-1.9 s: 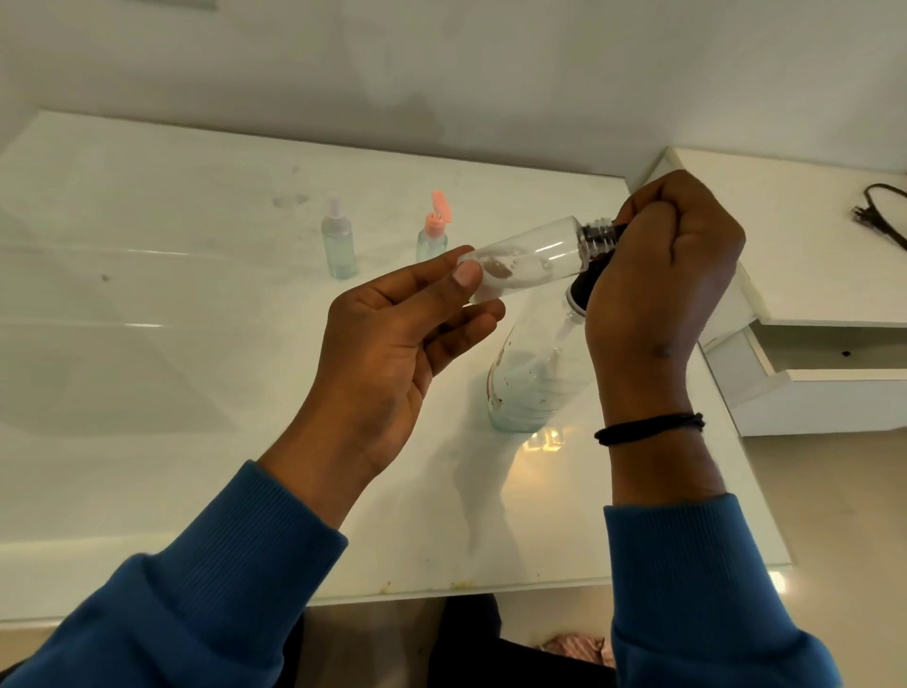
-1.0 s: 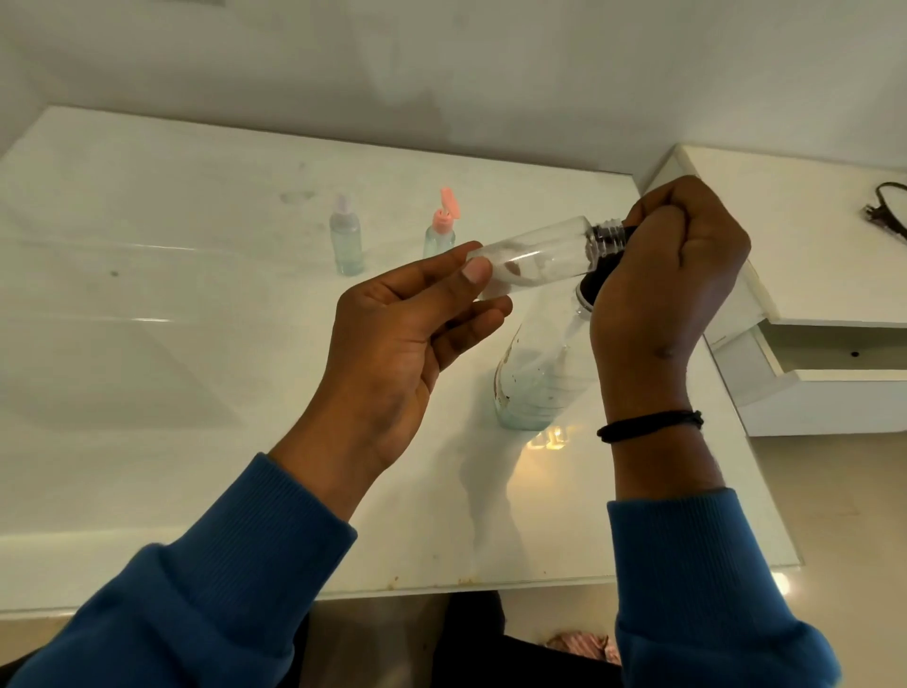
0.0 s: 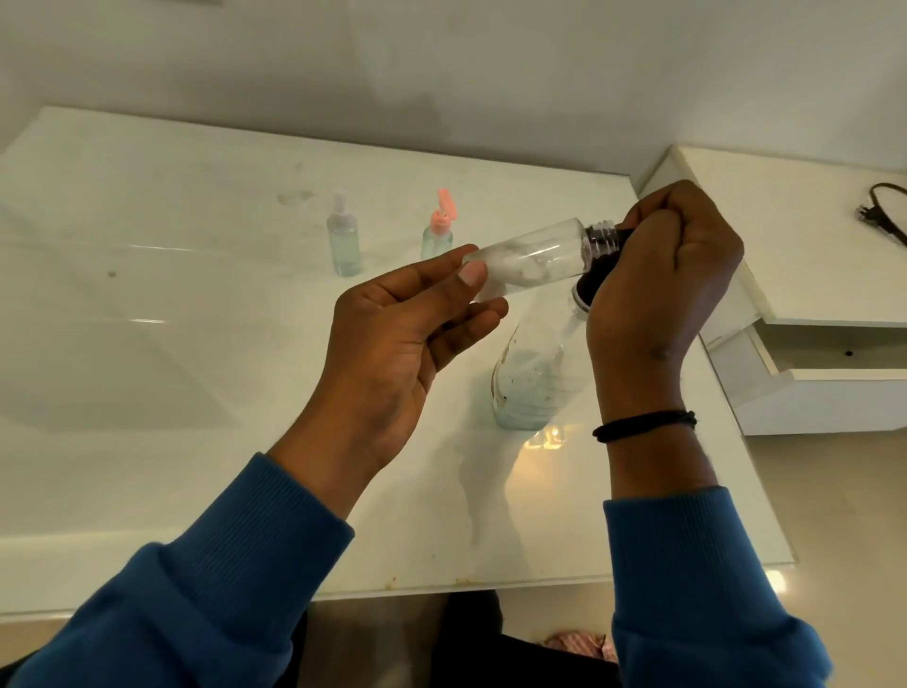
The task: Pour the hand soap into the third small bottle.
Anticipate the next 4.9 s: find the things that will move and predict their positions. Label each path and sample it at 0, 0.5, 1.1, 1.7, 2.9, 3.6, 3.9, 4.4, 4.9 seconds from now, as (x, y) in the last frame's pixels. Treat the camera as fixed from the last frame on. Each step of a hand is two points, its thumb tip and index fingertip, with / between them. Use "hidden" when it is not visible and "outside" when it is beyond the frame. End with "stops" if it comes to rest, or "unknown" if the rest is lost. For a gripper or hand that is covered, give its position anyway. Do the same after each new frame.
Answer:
right hand: (649, 239)/(617, 235) (661, 231)/(629, 228) (658, 232)/(623, 232) (654, 236)/(622, 233) (657, 235)/(625, 234) (659, 234)/(623, 228) (661, 227)/(628, 223) (655, 235)/(631, 231) (658, 232)/(635, 230)

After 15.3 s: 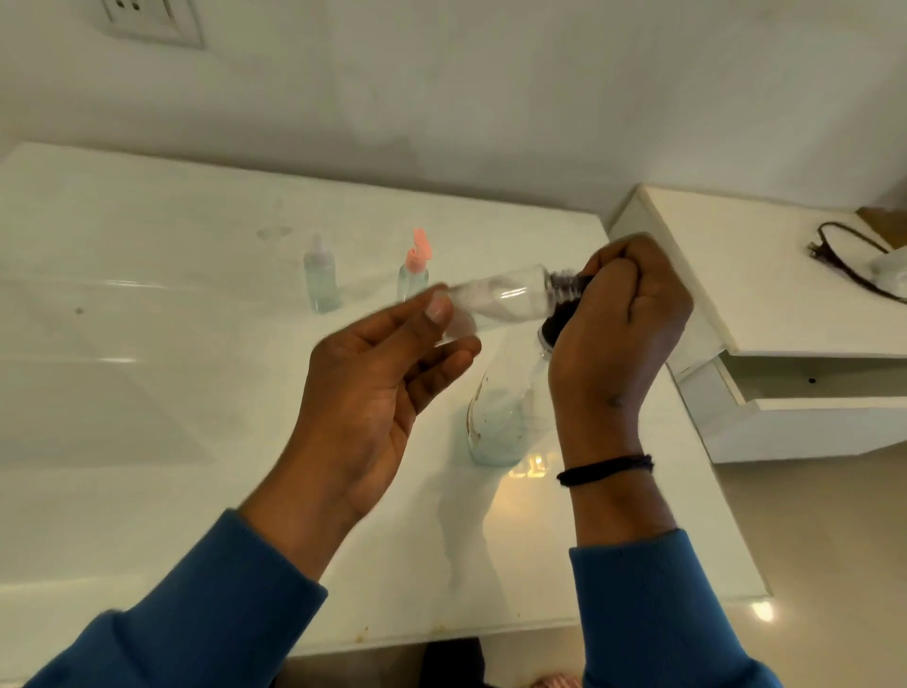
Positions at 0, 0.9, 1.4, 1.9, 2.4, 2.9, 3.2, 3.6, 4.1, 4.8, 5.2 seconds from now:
right hand: (612, 281)/(583, 287) (616, 267)/(584, 276) (618, 265)/(585, 274) (611, 268)/(576, 279) (623, 266)/(590, 275) (613, 275)/(587, 287) (613, 275)/(586, 289) (615, 271)/(583, 284) (620, 269)/(587, 276) (614, 275)/(579, 277) (614, 277)/(582, 278)

